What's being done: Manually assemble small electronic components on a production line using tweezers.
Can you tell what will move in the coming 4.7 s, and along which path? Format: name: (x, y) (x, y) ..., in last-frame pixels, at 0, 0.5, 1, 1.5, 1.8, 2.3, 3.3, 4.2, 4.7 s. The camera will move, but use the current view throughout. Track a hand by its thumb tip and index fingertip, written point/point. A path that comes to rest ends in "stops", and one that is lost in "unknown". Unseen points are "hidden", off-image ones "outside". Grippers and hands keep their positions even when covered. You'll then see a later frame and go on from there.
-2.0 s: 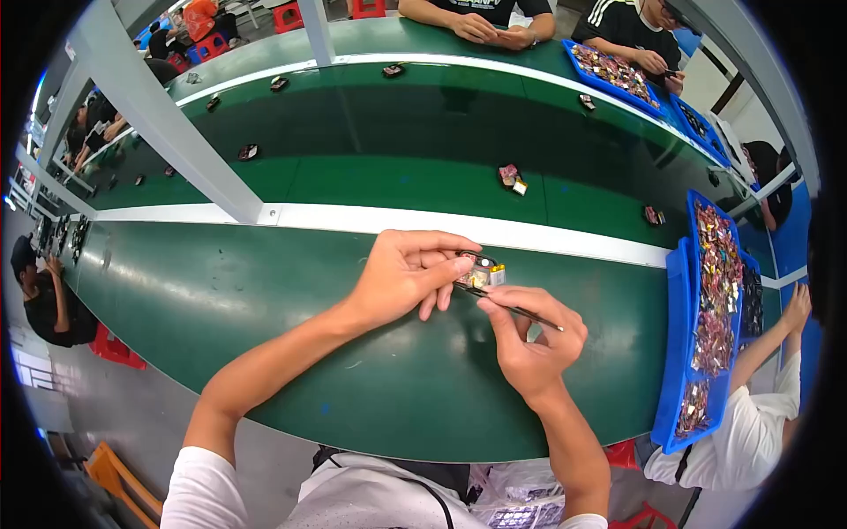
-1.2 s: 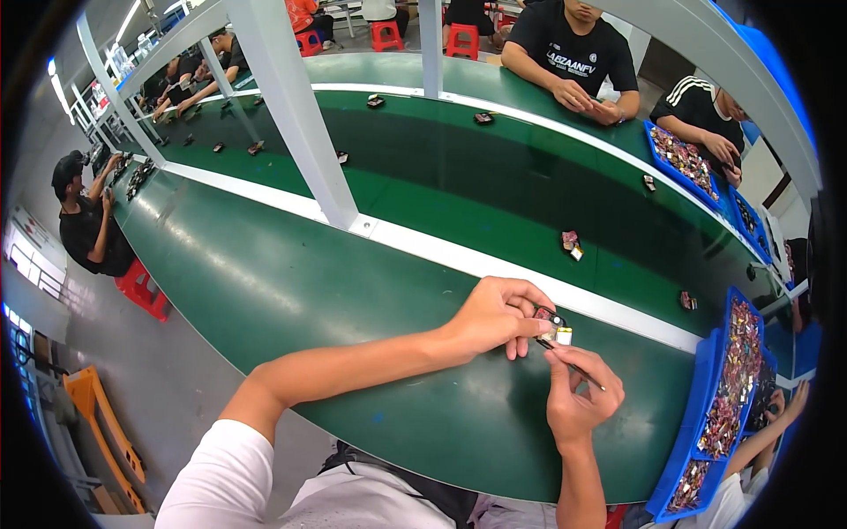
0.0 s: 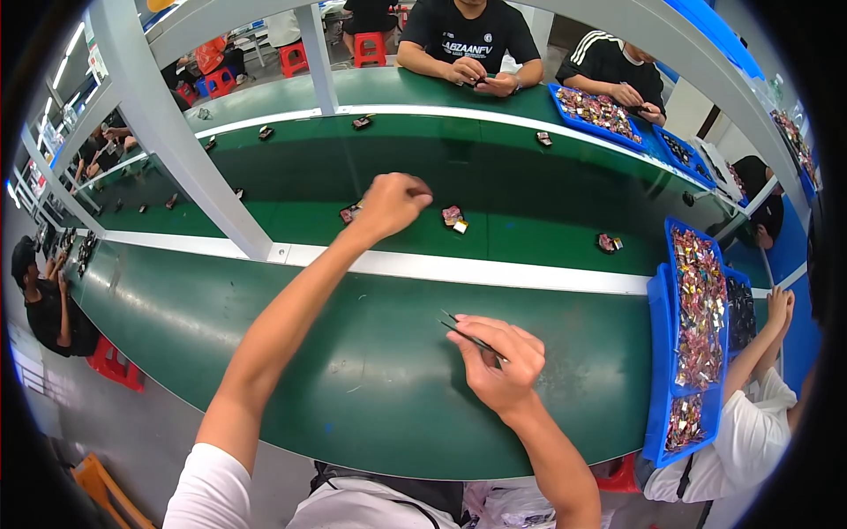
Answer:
black tweezers: (475, 340) (473, 344) (500, 324) (508, 322) (513, 320) (526, 318) (532, 319) (558, 324) (569, 333)
small black electronic module with battery: (454, 218) (436, 232) (448, 289) (468, 302) (475, 304) (489, 309) (497, 318) (523, 317) (533, 314)
left hand: (426, 199)/(425, 193) (433, 219)/(425, 219) (442, 274)/(439, 279) (456, 294)/(450, 295) (461, 296)/(455, 297) (475, 300)/(470, 299) (486, 310)/(481, 312) (511, 302)/(511, 307) (521, 300)/(521, 298)
right hand: (455, 333)/(463, 329) (454, 337)/(461, 331) (473, 324)/(483, 317) (487, 321)/(495, 317) (494, 320)/(502, 313) (505, 320)/(508, 312) (515, 323)/(517, 317) (537, 324)/(543, 318) (542, 327)/(551, 325)

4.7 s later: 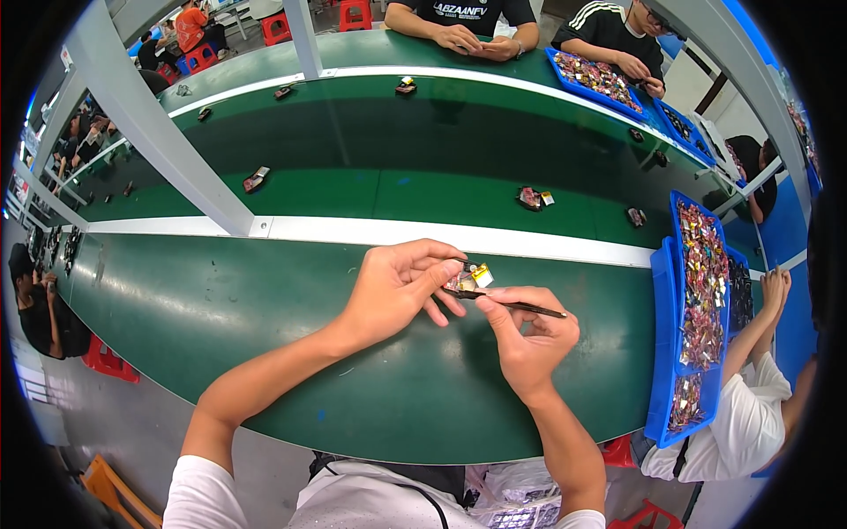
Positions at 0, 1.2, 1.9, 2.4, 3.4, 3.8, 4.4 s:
black tweezers: (517, 305) (538, 309) (539, 316) (544, 317) (532, 315) (533, 315) (556, 290)
small black electronic module with battery: (467, 280) (512, 279) (526, 278) (535, 280) (427, 179) (392, 185) (392, 185)
small black electronic module with battery: (535, 198) (535, 198) (535, 198) (535, 198) (535, 198) (518, 200) (547, 256)
left hand: (456, 263)/(463, 260) (484, 273)/(488, 262) (492, 272)/(494, 262) (498, 274)/(499, 261) (384, 170)/(381, 164) (473, 186)/(459, 187) (482, 238)/(474, 236)
right hand: (483, 297)/(493, 295) (506, 301)/(517, 294) (511, 305)/(521, 304) (514, 307)/(525, 307) (517, 303)/(527, 302) (517, 305)/(527, 302) (532, 292)/(538, 285)

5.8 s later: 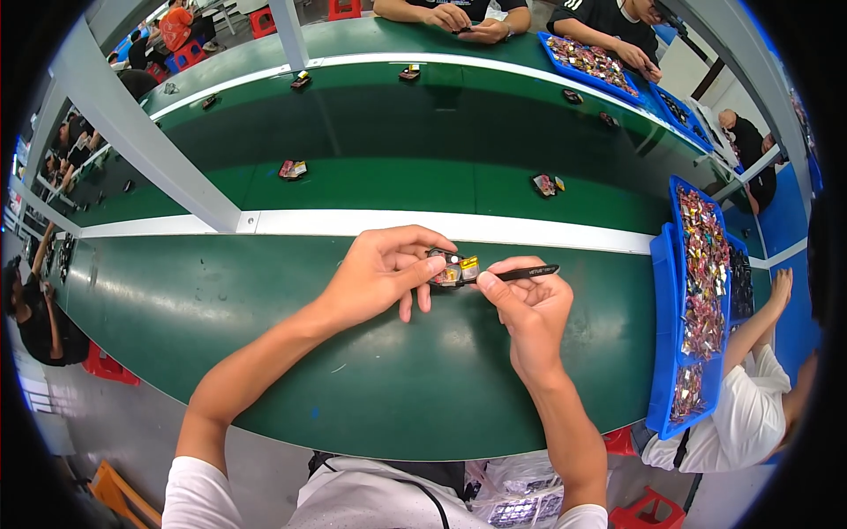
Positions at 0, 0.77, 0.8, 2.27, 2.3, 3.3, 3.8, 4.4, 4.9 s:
black tweezers: (511, 275) hidden hidden (530, 286) (530, 286) (521, 291) (516, 305) (500, 320) (499, 305)
small black electronic module with battery: (453, 268) (459, 267) (460, 267) (501, 268) (501, 268) (498, 267) (499, 272) (492, 273) (344, 162)
left hand: (443, 260)/(451, 251) (440, 254)/(457, 246) (441, 254)/(458, 246) (462, 259)/(478, 244) (463, 259)/(478, 244) (458, 256)/(473, 246) (460, 261)/(475, 251) (465, 272)/(469, 259) (322, 132)/(320, 132)

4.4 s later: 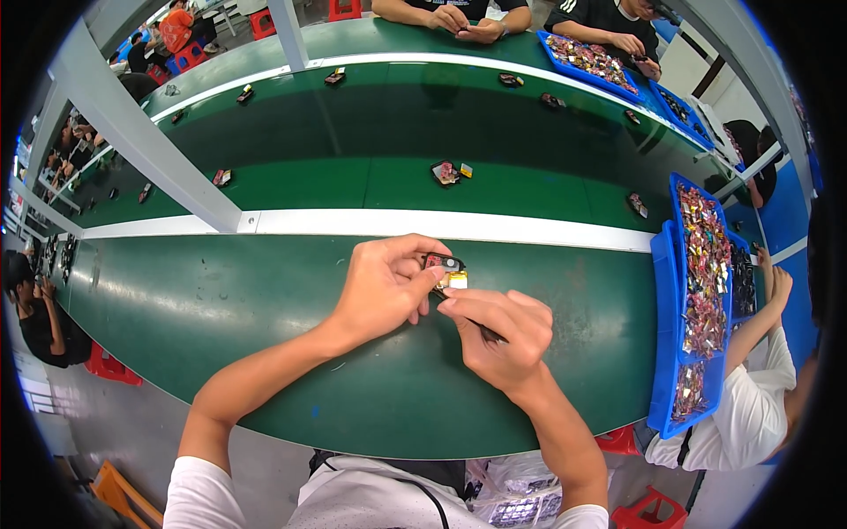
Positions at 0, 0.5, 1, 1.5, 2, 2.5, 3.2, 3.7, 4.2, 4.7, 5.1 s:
black tweezers: (475, 321) (473, 306) (482, 308) (515, 279) (516, 277) (521, 272) (529, 269) (540, 266) (555, 272) (561, 285) (564, 285)
small black electronic module with battery: (446, 274) (316, 163) (307, 161) stops
small black electronic module with battery: (450, 172) (450, 172) (438, 175) (455, 229) (464, 263) (482, 262) (504, 259) (518, 256) (535, 255) (548, 258) (553, 256)
left hand: (441, 270)/(447, 258) (304, 132)/(303, 132) (424, 162)/(418, 160) (430, 204)/(427, 207) (448, 250)/(445, 255) (457, 250)/(456, 250) (470, 250)/(471, 247) (482, 248)/(485, 242) (491, 243)/(498, 242) (499, 245)/(511, 244) (505, 244)/(516, 243)
right hand: (456, 303)/(454, 304) (454, 292)/(460, 293) (464, 291)/(468, 289) (488, 280)/(496, 279) (490, 280)/(500, 270) (498, 274)/(503, 266) (509, 273)/(512, 263) (520, 270)/(523, 260) (529, 272)/(535, 266) (530, 279)/(538, 275) (535, 279)/(543, 275)

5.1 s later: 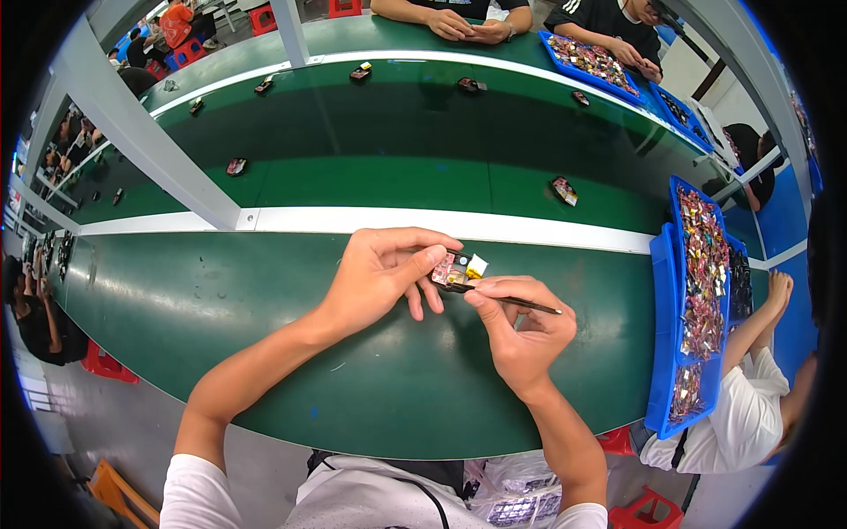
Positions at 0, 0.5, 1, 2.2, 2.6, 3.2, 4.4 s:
black tweezers: (508, 299) (518, 293) (524, 294) (529, 307) (535, 309) (542, 310) (577, 271)
small black electronic module with battery: (455, 271) (477, 273) (497, 266) (424, 147) (471, 146) stops
small black electronic module with battery: (564, 190) (564, 190) (564, 190) (564, 190) (564, 190) (563, 196) (570, 257)
left hand: (440, 251)/(458, 248) (454, 258)/(467, 250) (469, 257)/(477, 247) (369, 148)/(366, 145) (523, 164)/(521, 157) (537, 178)/(528, 173) (525, 248)/(521, 242)
right hand: (475, 290)/(483, 286) (486, 287)/(495, 283) (494, 289)/(506, 281) (511, 294)/(524, 291) (516, 299)/(529, 296) (523, 301)/(535, 296) (557, 272)/(563, 270)

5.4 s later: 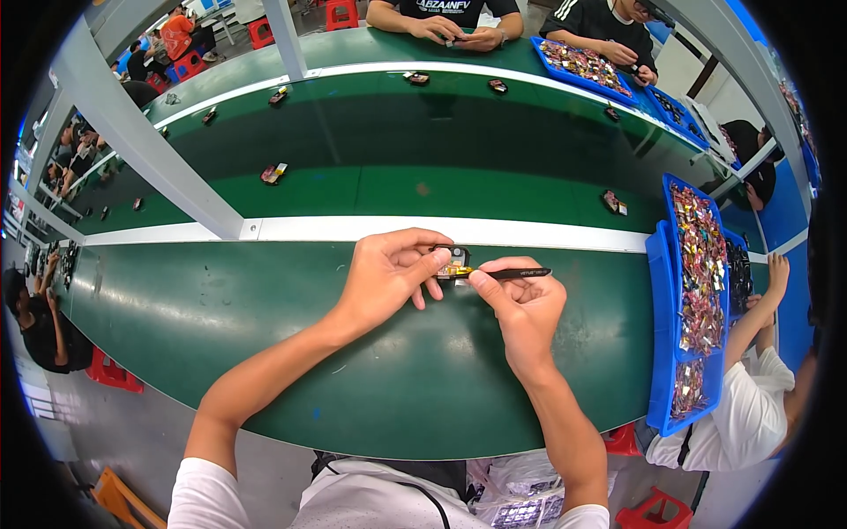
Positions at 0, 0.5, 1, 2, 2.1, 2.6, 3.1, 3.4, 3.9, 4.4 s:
black tweezers: (504, 274) (511, 279) (512, 286) (519, 281) (514, 284) (515, 296) (504, 309) (511, 286) (512, 303) (513, 301)
small black electronic module with battery: (453, 264) (463, 267) (468, 268) (479, 262) (477, 260) (486, 264) (485, 265) (424, 189) (380, 162) (380, 162)
small black electronic module with battery: (614, 202) (614, 202) (614, 202) (614, 202) (614, 202) (614, 202) (614, 202) (614, 202) (614, 202) (591, 197)
left hand: (443, 254)/(449, 243) (447, 252)/(456, 250) (452, 255)/(463, 252) (460, 253)/(468, 247) (456, 249)/(464, 243) (467, 259)/(473, 249) (470, 261)/(469, 251) (403, 182)/(401, 179) (518, 162)/(508, 159) (557, 187)/(545, 183)
right hand: (478, 276)/(483, 269) (480, 280)/(488, 275) (479, 280)/(487, 276) (491, 277)/(500, 271) (487, 279)/(497, 272) (487, 286)/(494, 284) (482, 292)/(484, 292) (493, 280)/(503, 277) (492, 293)/(502, 288) (495, 291)/(504, 286)

